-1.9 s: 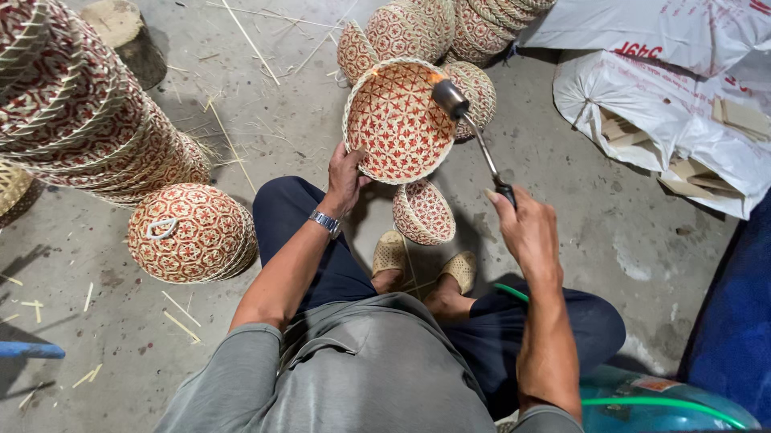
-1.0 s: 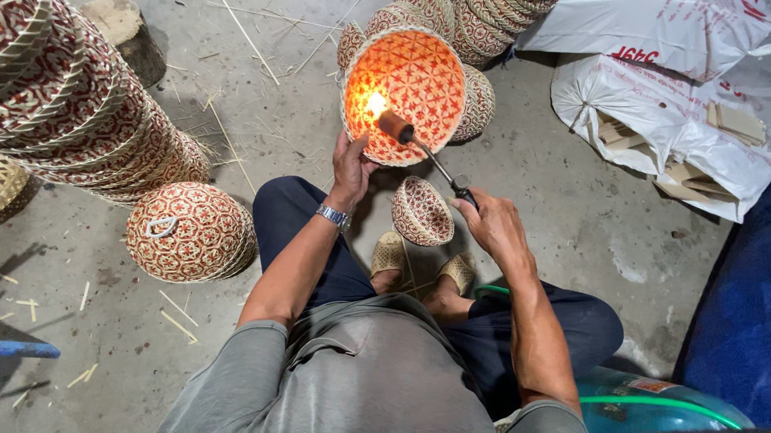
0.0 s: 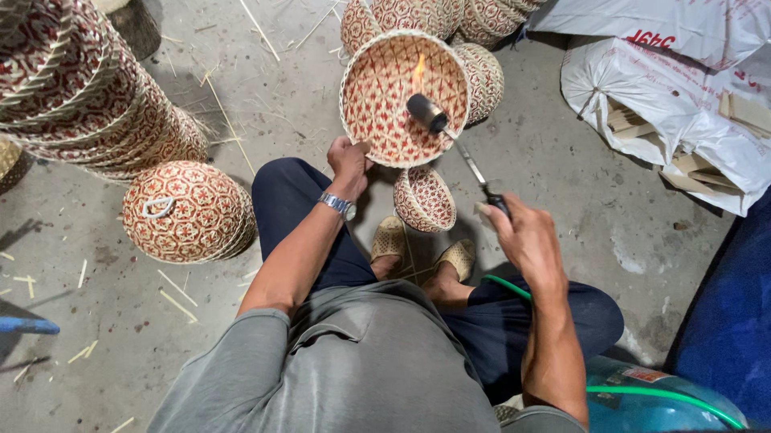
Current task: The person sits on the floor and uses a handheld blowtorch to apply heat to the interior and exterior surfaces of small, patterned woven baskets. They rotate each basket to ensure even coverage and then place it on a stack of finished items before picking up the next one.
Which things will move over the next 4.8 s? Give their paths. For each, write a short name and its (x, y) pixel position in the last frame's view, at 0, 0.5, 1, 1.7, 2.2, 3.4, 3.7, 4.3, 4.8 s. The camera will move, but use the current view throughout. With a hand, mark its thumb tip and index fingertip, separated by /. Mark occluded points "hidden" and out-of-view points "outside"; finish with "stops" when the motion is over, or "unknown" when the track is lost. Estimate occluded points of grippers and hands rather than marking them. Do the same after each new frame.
gas blowtorch with green hose: (466, 156) (524, 136) (571, 140) (487, 155) (502, 142) (494, 138) (488, 147) (548, 146) (558, 141)
red-patterned woven basket with loop: (404, 99) (368, 77) (380, 72) (364, 57) (379, 69) (415, 105) (424, 126) (376, 156) (352, 185)
left hand: (368, 141)/(360, 138) (358, 127)/(357, 118) (361, 124)/(375, 126) (340, 110)/(335, 101) (341, 114)/(342, 108) (362, 119)/(365, 92) (373, 129)/(376, 105) (373, 135)/(366, 129) (378, 188)/(351, 162)
right hand: (485, 208)/(496, 208) (528, 208)/(524, 209) (556, 205)/(551, 219) (501, 213)/(515, 214) (516, 198)/(528, 202) (510, 187)/(516, 186) (502, 190)/(509, 194) (550, 197)/(548, 214) (559, 193)/(554, 204)

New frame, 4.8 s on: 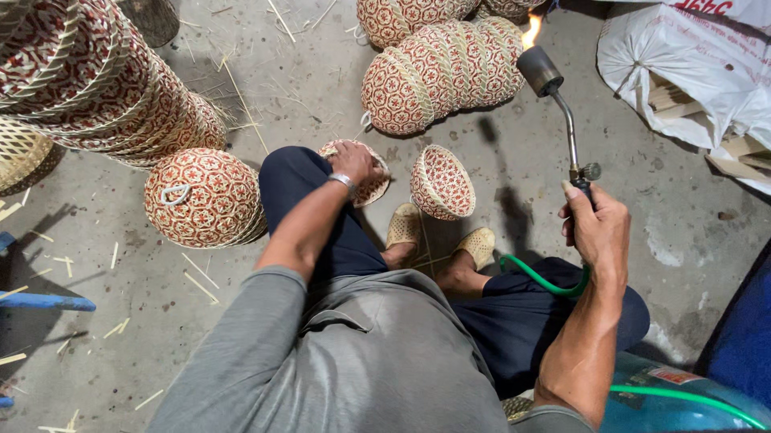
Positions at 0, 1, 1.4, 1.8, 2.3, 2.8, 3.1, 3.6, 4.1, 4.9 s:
gas blowtorch with green hose: (570, 129) (583, 125) (565, 119) (534, 116) (468, 139) (503, 128) (515, 124) (521, 117) (516, 130) (496, 116)
red-patterned woven basket with loop: (359, 173) (347, 172) (333, 163) (309, 48) (334, 7) (349, 1) (358, 11) (368, 52) (367, 43) (376, 44)
left hand: (385, 177)/(359, 150) (380, 148)/(370, 161) (327, 129)/(329, 138) (284, 63)/(290, 55) (265, 33)/(283, 15) outside outside (310, 1)/(305, 40) (303, 8)/(310, 40) (331, 44)/(349, 38)
right hand: (568, 185)/(563, 197) (569, 181)/(558, 191) (556, 176)/(544, 184) (529, 172)/(525, 190) (492, 194)/(497, 214) (526, 188)/(525, 212) (540, 187)/(537, 210) (549, 177)/(549, 204) (542, 179)/(545, 203) (522, 173)/(526, 191)

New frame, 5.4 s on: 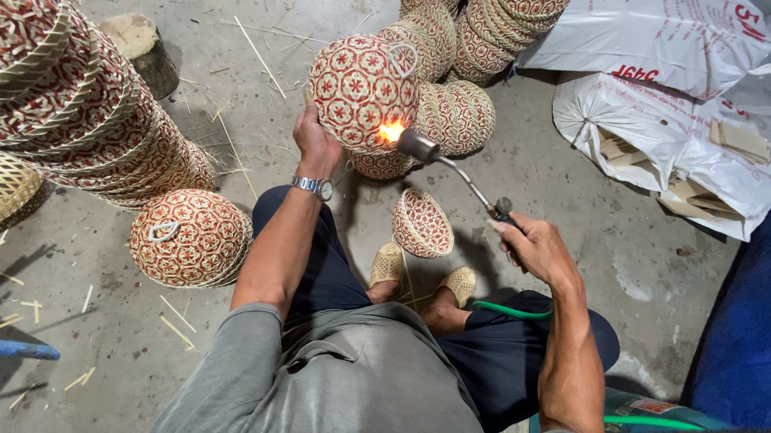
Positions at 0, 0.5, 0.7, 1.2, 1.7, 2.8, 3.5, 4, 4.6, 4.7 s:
gas blowtorch with green hose: (464, 179) (486, 170) (443, 179) (511, 147) (467, 154) (479, 157) (503, 152) (525, 147) (534, 153) (511, 164)
red-patterned woven basket with loop: (363, 94) (354, 80) (349, 80) (244, 132) (178, 225) (178, 225) (188, 221) stops
red-patterned woven basket with loop: (422, 223) (422, 223) (422, 223) (422, 223) (422, 223) (422, 223) (422, 223) (430, 213) (415, 168) (402, 146)
left hand: (306, 98)/(320, 90) (287, 85)/(303, 79) (286, 89)/(300, 81) (177, 171)/(174, 156) (142, 282)/(140, 272) (176, 195)/(132, 193) (196, 195)/(140, 178) (425, 242)/(439, 219) (398, 167)/(398, 159) (383, 135)/(383, 136)
right hand: (497, 222)/(502, 242) (511, 215)/(513, 237) (477, 223)/(484, 242) (519, 199)/(519, 219) (487, 203)/(491, 223) (495, 208)/(497, 226) (513, 203)/(514, 217) (531, 197)/(527, 209) (538, 205)/(535, 219) (525, 210)/(525, 225)

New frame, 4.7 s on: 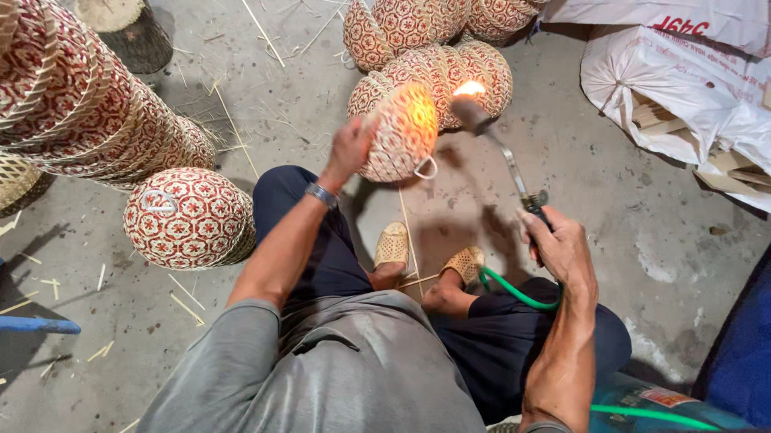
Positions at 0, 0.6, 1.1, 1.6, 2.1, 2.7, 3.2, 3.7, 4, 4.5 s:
gas blowtorch with green hose: (511, 164) (482, 158) (472, 161) (467, 167) (445, 175) (475, 165) (482, 153) (462, 158) (471, 161) (448, 174)
red-patterned woven basket with loop: (399, 132) (351, 110) (343, 91) (342, 86) (343, 76) (342, 71) (357, 95) (383, 94) (378, 87) (360, 87)
left hand: (372, 126)/(373, 126) (279, 74)/(290, 100) (258, 74)/(289, 74) (257, 81)/(291, 72) (273, 95)/(300, 80) (247, 58)/(283, 57) (292, 65)/(300, 90) (340, 96)/(351, 100) (331, 95)/(347, 97) (314, 99)/(327, 83)
right hand: (525, 216)/(525, 232) (509, 214)/(516, 239) (503, 221)/(509, 244) (495, 222)/(501, 244) (472, 230)/(481, 250) (502, 223)/(500, 245) (511, 208)/(516, 235) (495, 210)/(505, 234) (498, 214)/(507, 240) (480, 229)/(491, 248)

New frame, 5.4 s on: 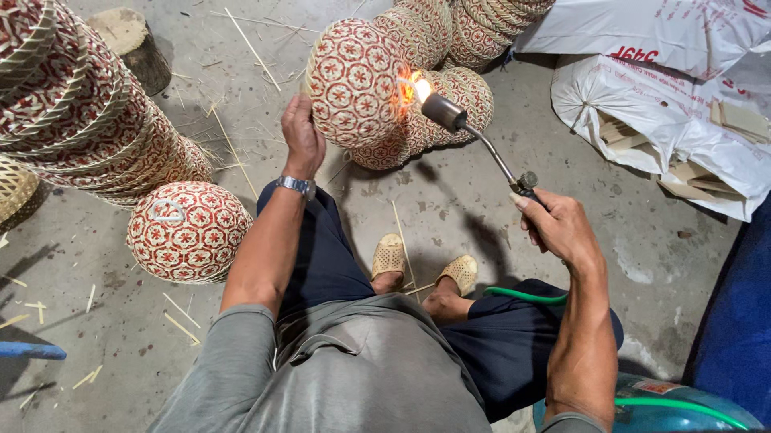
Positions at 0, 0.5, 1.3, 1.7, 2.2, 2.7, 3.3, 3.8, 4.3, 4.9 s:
gas blowtorch with green hose: (490, 148) (477, 153) (465, 166) (462, 160) (483, 154) (483, 116) (498, 105) (501, 118) (448, 170) (449, 162)
red-patterned woven basket with loop: (358, 84) (363, 95) (357, 81) (385, 103) (360, 96) (398, 110) (420, 136) (437, 193) (427, 142) (410, 116)
left hand: (300, 94)/(315, 85) (307, 87)/(318, 94) (306, 99)/(324, 83) (346, 113)/(360, 110) (364, 155)/(366, 157) (386, 182)/(392, 171) (430, 212)/(439, 196) (407, 156)/(401, 136) (381, 159)/(386, 151) (375, 158)/(370, 136)
right hand: (518, 196)/(526, 222) (521, 199)/(530, 222) (501, 213)/(509, 235) (499, 207)/(507, 229) (512, 198)/(520, 221) (499, 159)/(504, 178) (470, 166)/(484, 179) (495, 179)/(509, 186) (474, 210)/(479, 207) (464, 200)/(472, 200)

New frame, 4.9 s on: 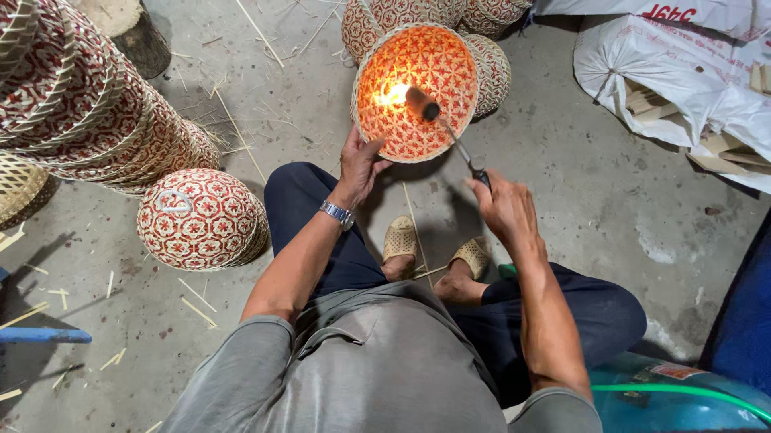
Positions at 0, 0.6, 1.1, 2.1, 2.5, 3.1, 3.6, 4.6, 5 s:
gas blowtorch with green hose: (457, 142) (457, 150) (459, 141) (496, 142) (510, 124) (459, 155) (518, 126) (517, 141) (469, 148)
red-patterned woven basket with loop: (416, 93) (381, 67) (386, 68) (382, 61) (395, 88) (420, 107) (420, 131) (393, 91) (374, 79)
left hand: (379, 139)/(374, 115) (360, 122)/(339, 100) (366, 126)/(345, 105) (337, 81)/(341, 74) (347, 85)/(356, 88) (371, 105)/(374, 104) (388, 138)/(390, 125) (347, 88)/(361, 81) (328, 88)/(344, 79)
right hand: (471, 182)/(481, 182) (478, 197)/(488, 193) (474, 193)/(484, 196) (514, 190)/(518, 207) (521, 174)/(530, 197) (482, 188)/(494, 190) (529, 181)/(533, 194) (543, 198)/(541, 220) (505, 204)/(509, 222)

